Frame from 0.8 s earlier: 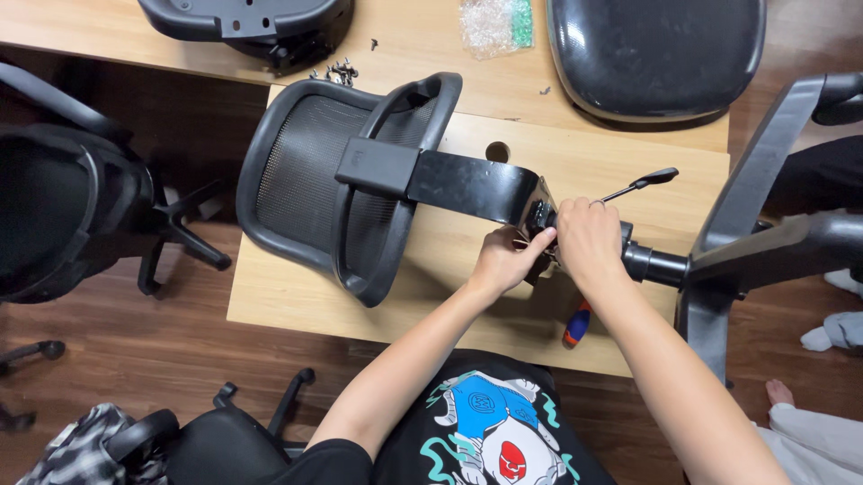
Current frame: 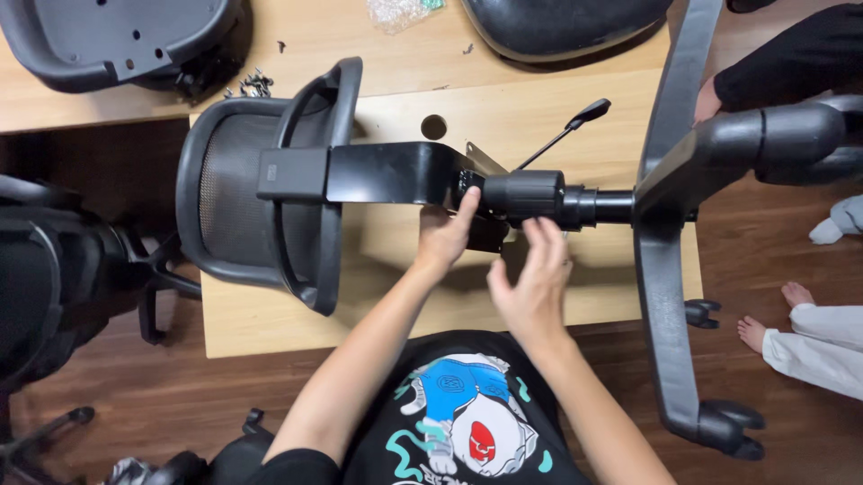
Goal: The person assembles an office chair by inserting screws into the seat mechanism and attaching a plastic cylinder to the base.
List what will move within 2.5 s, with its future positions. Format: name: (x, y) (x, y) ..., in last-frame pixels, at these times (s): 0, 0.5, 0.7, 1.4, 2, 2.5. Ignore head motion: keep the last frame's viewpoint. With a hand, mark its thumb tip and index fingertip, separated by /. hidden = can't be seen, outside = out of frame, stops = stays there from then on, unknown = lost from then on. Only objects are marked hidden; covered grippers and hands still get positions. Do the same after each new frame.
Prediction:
partly assembled black office chair: (472, 189) (473, 192) (468, 189) (473, 192) (484, 208) (475, 205)
left hand: (475, 191)/(469, 197) (473, 191)/(465, 189) (461, 186)/(455, 194) (478, 193)/(478, 203) (278, 118)/(293, 128) (282, 161)/(272, 172)
right hand: (495, 264)/(521, 222) (532, 233)/(575, 199) (528, 243)/(573, 205) (521, 223)/(569, 195) (537, 209)/(575, 202) (539, 202)/(581, 192)

